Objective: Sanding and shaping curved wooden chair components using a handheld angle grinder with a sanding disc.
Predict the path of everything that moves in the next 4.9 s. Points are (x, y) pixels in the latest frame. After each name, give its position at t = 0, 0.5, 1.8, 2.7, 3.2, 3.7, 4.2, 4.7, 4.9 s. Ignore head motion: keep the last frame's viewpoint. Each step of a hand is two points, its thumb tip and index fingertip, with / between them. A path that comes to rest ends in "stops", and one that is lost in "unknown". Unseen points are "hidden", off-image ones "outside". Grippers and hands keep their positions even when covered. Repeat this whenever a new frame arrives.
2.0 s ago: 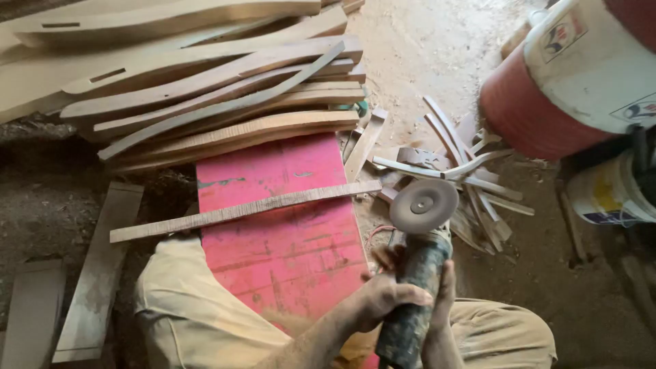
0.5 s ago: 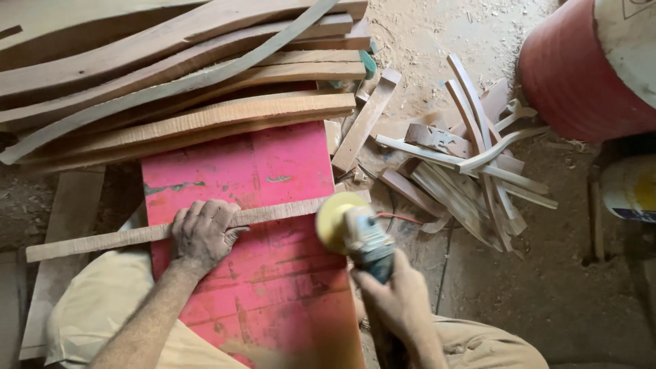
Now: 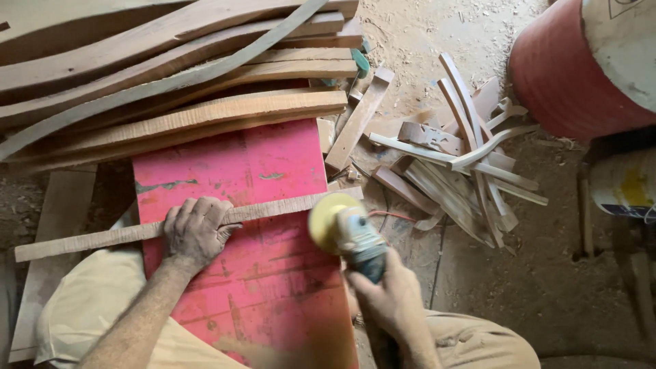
angle grinder with yellow sanding disc: (367, 262) (408, 267) (360, 266) (404, 261) (398, 261) (370, 267) (349, 270) (363, 266) (372, 260)
left hand: (239, 224)/(226, 209) (235, 232)/(225, 201) (223, 232)/(220, 212) stops
right hand: (350, 274)/(375, 258) (395, 263)/(404, 257) (341, 272)/(366, 253) (386, 255)/(404, 250) (378, 259)/(400, 251) (352, 274)/(377, 261) (334, 278)/(359, 256) (347, 270)/(371, 256) (357, 266)/(380, 253)

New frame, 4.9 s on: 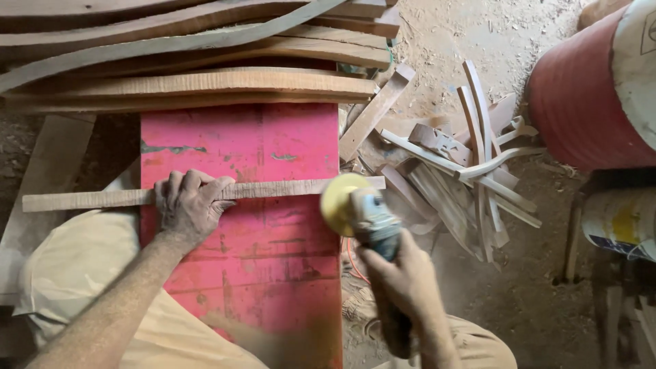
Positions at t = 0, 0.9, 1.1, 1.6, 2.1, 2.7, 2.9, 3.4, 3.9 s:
angle grinder with yellow sanding disc: (380, 248) (312, 258) (341, 259) (319, 253) (325, 252) (344, 249) (356, 249) (396, 257) (302, 261)
long curved wooden slat: (205, 192) (206, 189) (204, 190) (204, 189) (202, 189) (203, 190) (202, 189) (220, 193) (232, 192)
left hand: (233, 204)/(230, 183) (203, 204)/(207, 181) (204, 203)/(207, 181) (206, 203)/(208, 181) (203, 202)/(209, 181) (206, 203)/(209, 181) (206, 202)/(208, 180) (217, 210)/(220, 180) (208, 207)/(214, 186)
right hand: (366, 251)/(387, 242) (295, 266)/(327, 239) (320, 263)/(350, 248) (302, 260)/(331, 242) (310, 253)/(338, 237) (328, 249)/(352, 239) (338, 252)/(360, 239) (388, 247)/(391, 247) (282, 268)/(316, 246)

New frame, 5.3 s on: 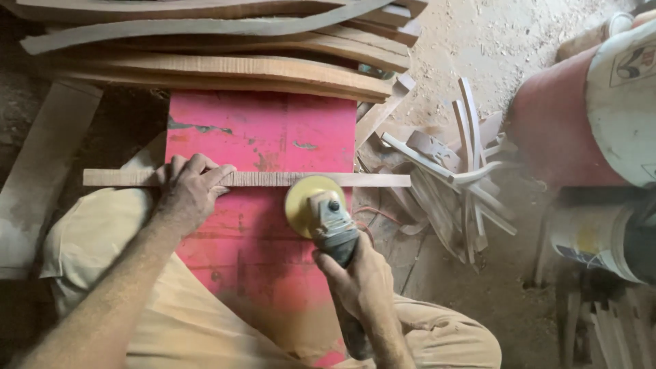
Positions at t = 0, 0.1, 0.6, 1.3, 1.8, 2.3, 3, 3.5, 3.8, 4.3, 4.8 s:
angle grinder with yellow sanding disc: (337, 250) (358, 249) (341, 243) (405, 258) (330, 252) (375, 252) (377, 249) (379, 254) (353, 248) (383, 247) (378, 243)
long curved wooden slat: (247, 178) (248, 178) (250, 178) (250, 183) (269, 182) (265, 182) (264, 186) (264, 184) stops
left hand: (227, 191)/(234, 171) (227, 191)/(234, 171) (228, 190)/(235, 170) (217, 203)/(218, 169) (204, 195)/(221, 178) (198, 188)/(222, 175) (201, 197)/(223, 179) stops
right hand: (326, 254)/(354, 242) (343, 253)/(367, 242) (331, 248)/(356, 231) (399, 247)/(399, 247) (313, 256)/(344, 244) (357, 244)/(378, 242) (360, 241)/(379, 234) (361, 249)/(385, 244) (339, 248)/(364, 237) (361, 240)/(388, 238) (365, 242)/(387, 231)

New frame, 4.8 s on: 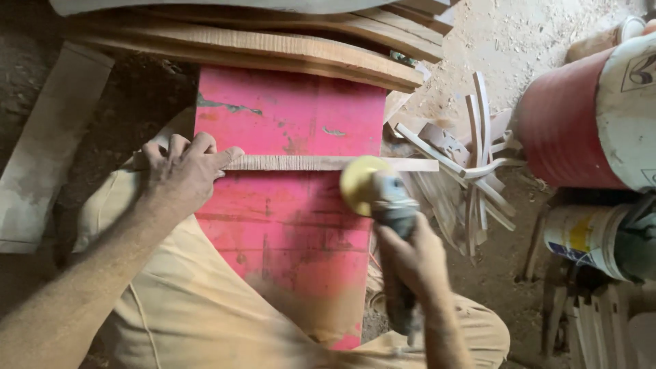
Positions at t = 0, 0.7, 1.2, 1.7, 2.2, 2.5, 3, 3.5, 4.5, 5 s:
angle grinder with yellow sanding disc: (394, 230) (417, 241) (391, 232) (355, 226) (330, 224) (388, 224) (370, 229) (332, 228) (423, 234) (447, 269)
left hand: (214, 173)/(238, 156) (217, 171)/(242, 157) (217, 170)/(224, 155) (214, 174)/(221, 154) (214, 174)/(221, 158) (215, 172)/(221, 157) (204, 171)/(213, 155) (210, 175)/(218, 157) (217, 174)/(225, 158) (204, 188)/(189, 180)
right hand: (382, 228)/(402, 219) (410, 231)/(420, 228) (372, 226)/(398, 225) (333, 230)/(365, 220) (316, 228)/(346, 213) (367, 217)/(393, 215) (352, 233)/(377, 221) (320, 234)/(348, 214) (416, 216)/(419, 217) (457, 256)/(443, 257)

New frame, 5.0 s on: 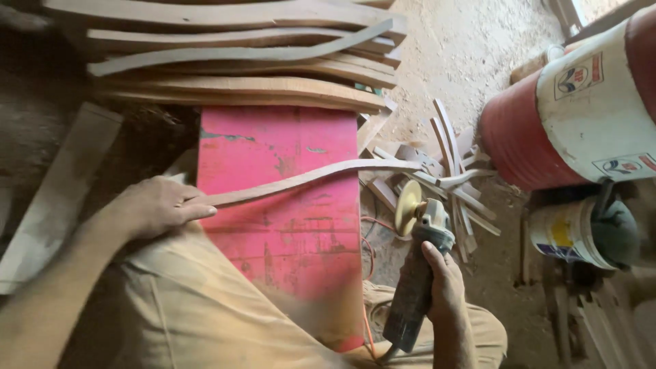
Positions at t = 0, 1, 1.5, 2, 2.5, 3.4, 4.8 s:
angle grinder with yellow sanding disc: (423, 258) (319, 261) (354, 237) (411, 228) (329, 246) (407, 227) (400, 223)
long curved wooden slat: (277, 186) (240, 224) (232, 222) (229, 226) (200, 234) (198, 248) (205, 246)
left hand: (207, 209)/(194, 206) (215, 245)/(204, 229) (213, 243)/(202, 226) (213, 246)/(200, 228) (206, 251)/(189, 233) (198, 258)/(189, 247) (200, 262)/(189, 246)
right hand: (429, 245)/(419, 249) (305, 270)/(321, 251) (336, 241)/(362, 230) (397, 220)/(423, 223) (317, 254)/(336, 233) (390, 220)/(414, 221) (388, 222)/(408, 217)

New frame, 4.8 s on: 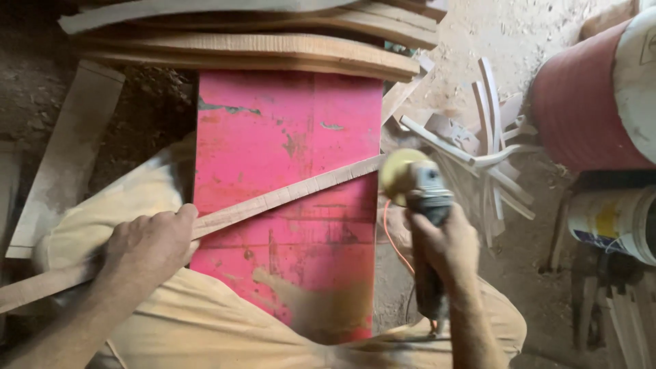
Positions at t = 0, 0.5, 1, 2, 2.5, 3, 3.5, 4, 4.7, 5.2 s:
angle grinder with yellow sanding disc: (427, 218) (422, 223) (353, 232) (389, 224) (370, 233) (363, 226) (389, 221) (436, 220) (335, 248) (360, 229)
long curved wooden slat: (200, 227) (205, 219) (206, 218) (204, 220) (205, 221) (205, 221) (201, 221) (204, 220) (232, 205) (234, 201)
left hand: (195, 244)/(182, 227) (187, 241)/(170, 227) (178, 234)/(165, 229) (177, 240)/(165, 233) (175, 242)/(162, 232) (178, 244)/(164, 231) (177, 243)/(163, 231) (185, 238)/(172, 225) (164, 243)/(153, 232) (165, 240)/(157, 225)
right hand: (412, 217)/(438, 211) (404, 220)/(426, 215) (335, 246)/(361, 224) (372, 231)/(397, 214) (365, 242)/(389, 218) (350, 234)/(377, 208) (377, 229)/(402, 213) (417, 212)/(443, 213) (321, 260)/(332, 232) (340, 238)/(360, 215)

